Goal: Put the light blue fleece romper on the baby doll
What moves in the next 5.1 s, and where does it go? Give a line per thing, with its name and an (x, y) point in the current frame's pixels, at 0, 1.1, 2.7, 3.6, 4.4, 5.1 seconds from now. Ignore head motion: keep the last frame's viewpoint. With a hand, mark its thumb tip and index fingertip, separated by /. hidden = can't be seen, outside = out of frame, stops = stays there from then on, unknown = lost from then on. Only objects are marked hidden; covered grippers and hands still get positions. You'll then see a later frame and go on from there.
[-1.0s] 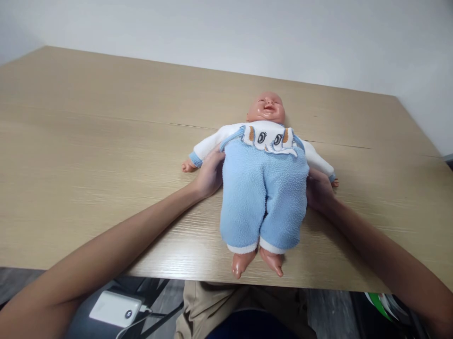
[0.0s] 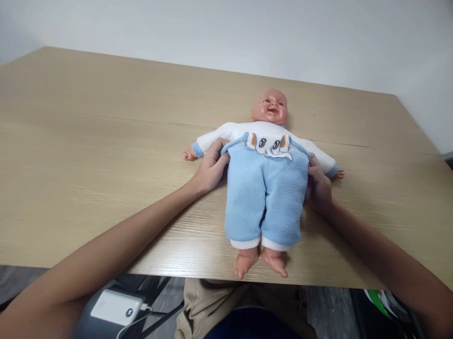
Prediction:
baby doll in white shirt: (268, 162) (267, 166) (269, 167) (265, 167) (260, 163) (258, 161)
light blue fleece romper: (266, 186) (265, 189) (265, 190) (265, 190) (259, 186) (256, 185)
left hand: (235, 149)/(227, 156) (228, 142)/(226, 145) (224, 154)/(225, 146) (211, 133)/(214, 142) unknown

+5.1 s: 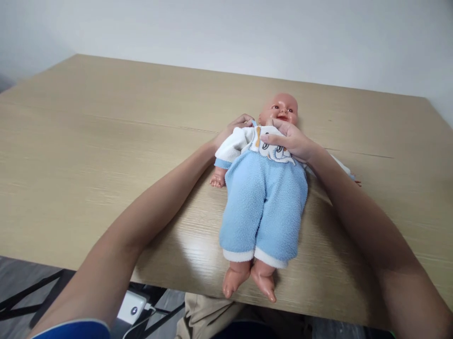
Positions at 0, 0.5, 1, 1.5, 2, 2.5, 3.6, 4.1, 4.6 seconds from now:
left hand: (255, 121)/(249, 129) (261, 127)/(256, 131) (256, 134)/(257, 131) (253, 125)/(252, 123) (250, 161)/(236, 158) (243, 161)/(240, 152) (301, 154)/(301, 151) (325, 153)/(322, 158) (326, 163)/(323, 158)
right hand: (255, 141)/(272, 135) (262, 134)/(279, 134) (264, 137)/(283, 136) (265, 142)/(278, 145) (265, 142)/(277, 145) (264, 143)/(277, 144) (330, 185)/(343, 168) (336, 148)/(344, 130) (316, 163)/(311, 155)

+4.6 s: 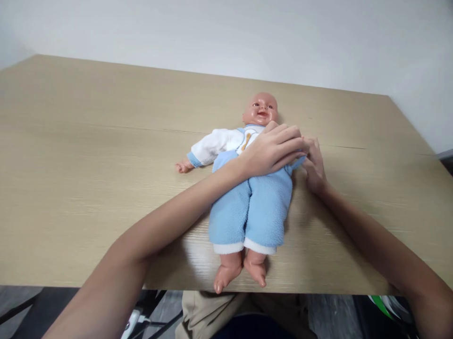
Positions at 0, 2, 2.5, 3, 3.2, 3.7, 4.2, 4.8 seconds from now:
left hand: (303, 156)/(302, 152) (277, 131)/(279, 125) (274, 129)/(279, 125) (276, 136)/(280, 132) (277, 136)/(280, 134) (270, 135)/(271, 129) (284, 148)/(285, 147) (294, 155)/(287, 158)

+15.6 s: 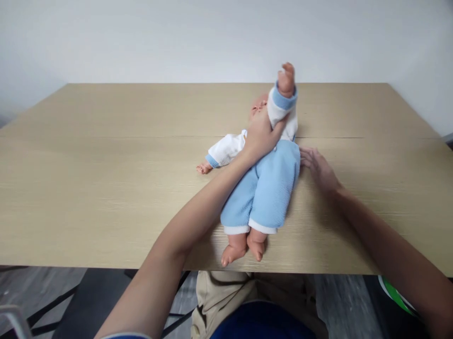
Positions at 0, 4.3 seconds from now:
baby doll in white shirt: (266, 158) outside
light blue fleece romper: (262, 184) (312, 338)
right hand: (312, 146)/(292, 149) outside

